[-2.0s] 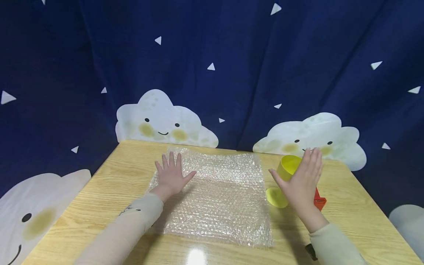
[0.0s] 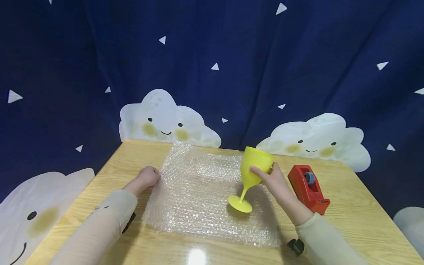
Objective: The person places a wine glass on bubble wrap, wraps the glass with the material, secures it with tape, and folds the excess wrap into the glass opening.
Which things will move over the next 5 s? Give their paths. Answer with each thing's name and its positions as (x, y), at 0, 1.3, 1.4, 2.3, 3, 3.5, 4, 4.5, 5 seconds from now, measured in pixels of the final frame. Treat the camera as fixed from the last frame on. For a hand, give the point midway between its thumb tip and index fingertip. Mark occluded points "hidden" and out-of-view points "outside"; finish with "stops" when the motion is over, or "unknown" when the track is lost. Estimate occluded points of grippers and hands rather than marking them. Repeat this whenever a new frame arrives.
yellow plastic wine glass: (251, 177) (198, 180) (198, 180) (196, 187) (197, 189) (199, 189) (202, 190) (206, 190) (207, 190)
clear bubble wrap sheet: (213, 195) (228, 189) (227, 189) (229, 189) (232, 190) (232, 190) (230, 194) stops
left hand: (160, 177) (175, 170) (176, 170) (177, 172) (186, 170) (190, 172) (196, 175) (202, 175) (204, 175)
right hand: (261, 165) (204, 167) (204, 167) (201, 176) (205, 177) (208, 177) (212, 178) (216, 179) (218, 177)

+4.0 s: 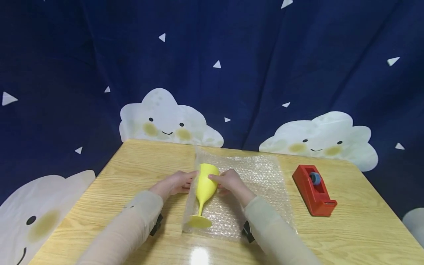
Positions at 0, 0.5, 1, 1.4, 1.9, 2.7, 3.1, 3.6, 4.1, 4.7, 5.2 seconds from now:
yellow plastic wine glass: (205, 191) (208, 192) (209, 192) (211, 192) (211, 192) (212, 193) (212, 193) (213, 193) stops
left hand: (199, 176) (205, 176) (207, 176) (209, 176) (212, 177) (213, 176) (212, 175) (211, 174) (210, 174) (214, 175) (219, 176)
right hand: (215, 180) (219, 181) (221, 179) (223, 178) (225, 178) (229, 181) (227, 180) (225, 180) (224, 181) (225, 181) (229, 181)

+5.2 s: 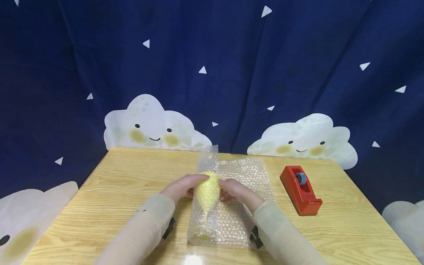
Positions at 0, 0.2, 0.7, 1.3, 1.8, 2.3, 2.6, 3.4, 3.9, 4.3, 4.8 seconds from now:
yellow plastic wine glass: (207, 199) (208, 199) (208, 199) (208, 199) (212, 199) (215, 198) stops
right hand: (219, 185) (222, 183) (222, 180) (221, 183) (230, 186) (230, 187) (230, 187) (226, 184) (225, 187) stops

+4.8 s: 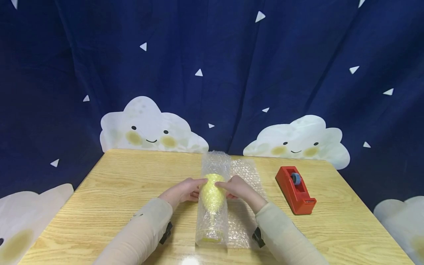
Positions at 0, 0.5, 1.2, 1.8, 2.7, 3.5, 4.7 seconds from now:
left hand: (208, 184) (211, 184) (213, 184) (211, 185) (217, 186) (214, 182) (213, 182)

